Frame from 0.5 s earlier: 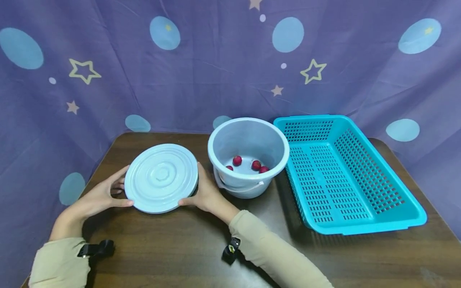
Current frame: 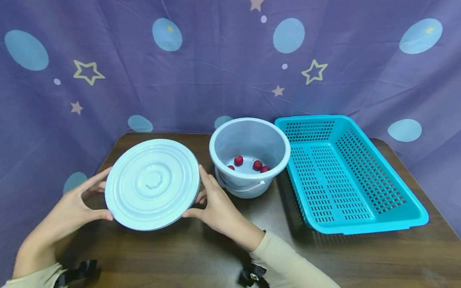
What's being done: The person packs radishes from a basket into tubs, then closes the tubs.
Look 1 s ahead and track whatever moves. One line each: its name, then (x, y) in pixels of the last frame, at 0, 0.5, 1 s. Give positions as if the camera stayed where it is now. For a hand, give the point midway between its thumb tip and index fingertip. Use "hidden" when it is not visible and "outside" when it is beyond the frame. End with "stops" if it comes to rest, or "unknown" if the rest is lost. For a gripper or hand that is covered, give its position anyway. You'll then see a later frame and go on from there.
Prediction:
light blue round lid: (153, 183) (173, 169) (221, 154)
left hand: (109, 191) (125, 176) (169, 155)
right hand: (186, 188) (209, 182) (256, 170)

